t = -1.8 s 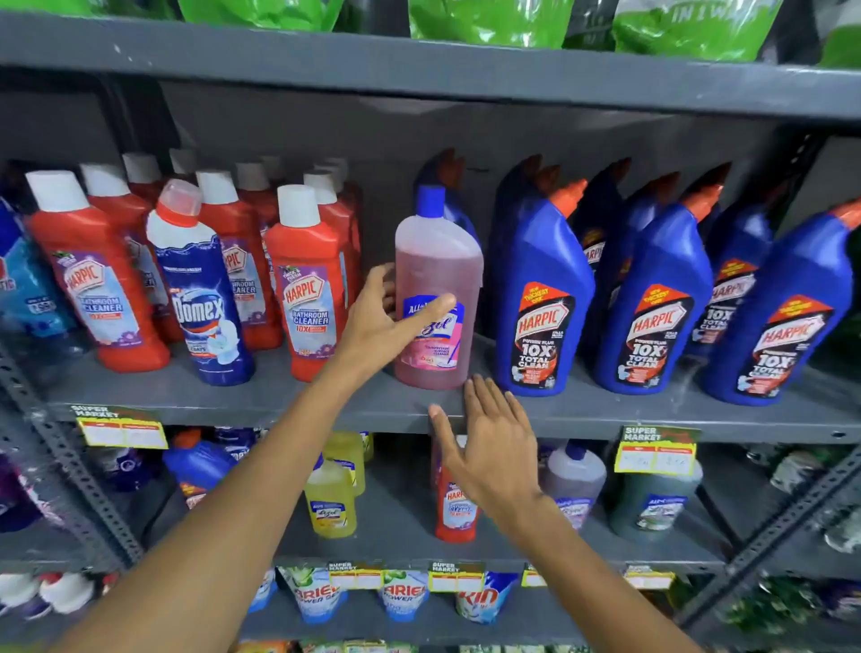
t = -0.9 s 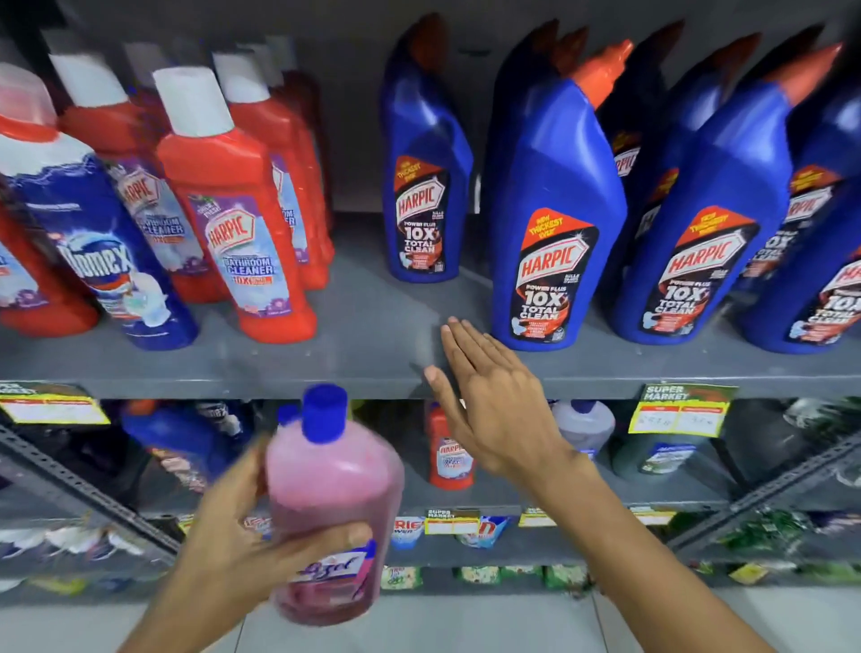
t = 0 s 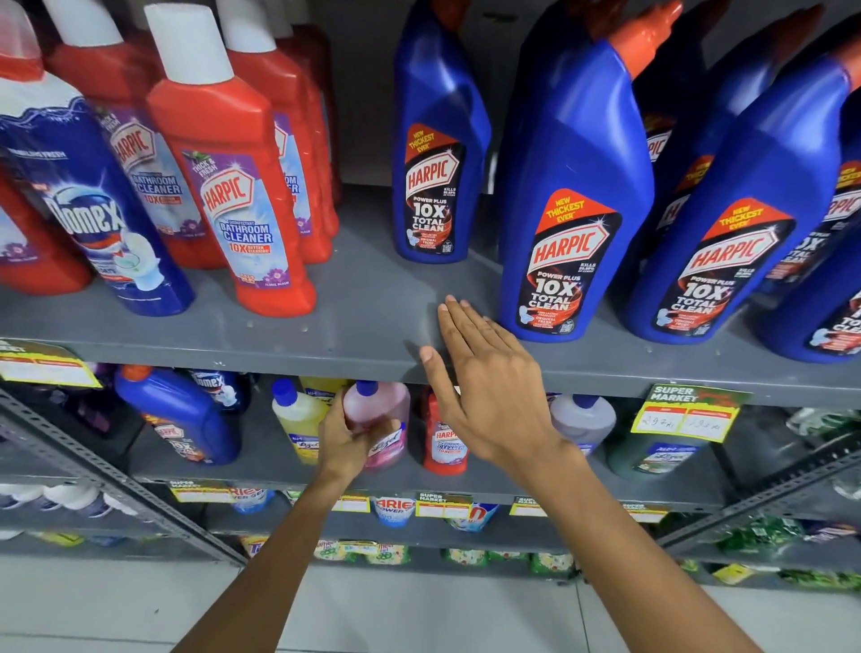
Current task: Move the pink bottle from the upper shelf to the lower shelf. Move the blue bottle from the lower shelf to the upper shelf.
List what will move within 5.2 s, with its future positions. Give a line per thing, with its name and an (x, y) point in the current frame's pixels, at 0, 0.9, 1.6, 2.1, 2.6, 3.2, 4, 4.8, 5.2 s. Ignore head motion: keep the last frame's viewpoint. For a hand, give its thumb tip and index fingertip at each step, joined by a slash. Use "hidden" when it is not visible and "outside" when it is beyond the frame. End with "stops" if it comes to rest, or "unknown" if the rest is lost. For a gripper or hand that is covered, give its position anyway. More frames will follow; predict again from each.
blue Harpic bottle with orange cap: (178, 415) (178, 415) (178, 415) (169, 412) (170, 413) (162, 458) (402, 183) (415, 196) (418, 196)
left hand: (402, 423)/(363, 394) (403, 441)/(362, 400) (190, 499)/(168, 475) (189, 451)/(177, 416) (193, 443)/(189, 419) (207, 510)/(196, 472) (421, 269)/(390, 194) (423, 265)/(408, 201) (422, 267)/(404, 212)
right hand: (434, 349)/(453, 306) (432, 349)/(449, 308) (226, 486)/(244, 431) (233, 464)/(256, 431) (235, 465)/(254, 429) (279, 485)/(285, 441) (461, 357)/(471, 322) stops

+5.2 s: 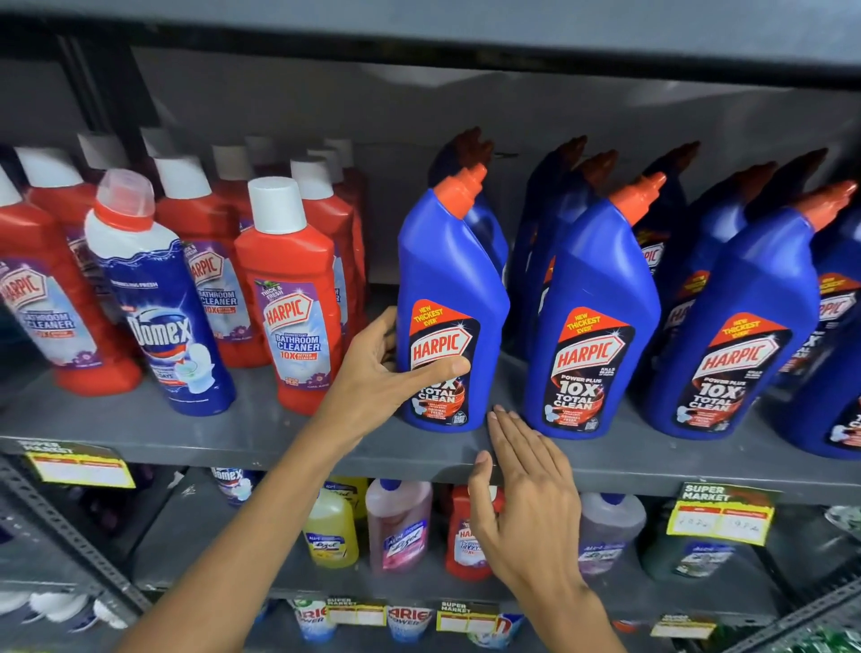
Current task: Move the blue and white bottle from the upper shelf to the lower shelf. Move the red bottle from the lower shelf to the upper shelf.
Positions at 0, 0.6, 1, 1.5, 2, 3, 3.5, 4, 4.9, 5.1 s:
blue and white Domex bottle: (160, 306) (160, 306) (169, 300) (59, 303) (130, 547) (189, 519) stops
left hand: (455, 371)/(438, 322) (171, 371)/(164, 385) (181, 348)/(160, 296) (70, 379)/(64, 324) (131, 590)/(143, 529) (186, 547)/(192, 500) (182, 569)/(182, 523) outside (476, 556)/(456, 530) (473, 558)/(456, 537)
right hand: (486, 455)/(495, 418) (273, 453)/(294, 396) (184, 436)/(237, 391) (203, 437)/(247, 399) (215, 431)/(248, 395) (210, 429)/(243, 394) (208, 433)/(235, 396) (372, 575)/(371, 531) (503, 578)/(517, 545) (503, 578)/(517, 547)

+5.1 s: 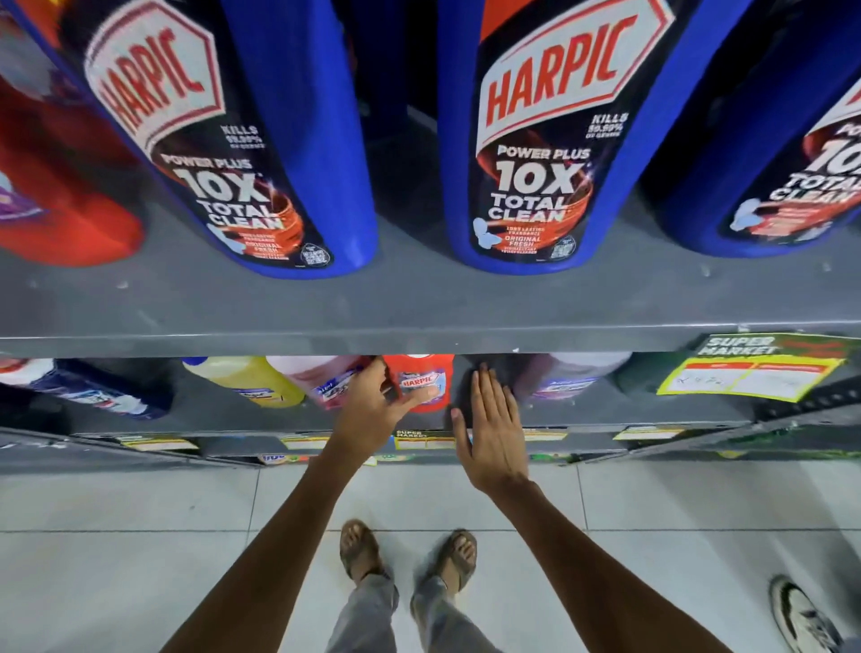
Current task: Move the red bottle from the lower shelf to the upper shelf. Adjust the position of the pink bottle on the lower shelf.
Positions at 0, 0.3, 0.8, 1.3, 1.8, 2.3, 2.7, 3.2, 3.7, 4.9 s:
pink Lizol bottle with blue cap: (323, 377) (323, 377) (323, 377) (323, 377) (323, 377) (323, 377) (323, 377) (323, 377) (313, 374) (420, 375)
red Harpic bottle with white cap: (420, 381) (400, 397) (138, 431) outside outside outside outside outside stops
left hand: (422, 397)/(405, 376) (415, 431)/(401, 397) (156, 486)/(150, 428) outside outside outside outside (111, 450)/(88, 446) (338, 387)/(301, 357) (416, 393)/(402, 350)
right hand: (460, 408)/(480, 375) (457, 416)/(468, 382) (307, 434)/(285, 387) outside outside outside outside (220, 455)/(201, 428) (441, 419)/(462, 384) (464, 418)/(480, 386)

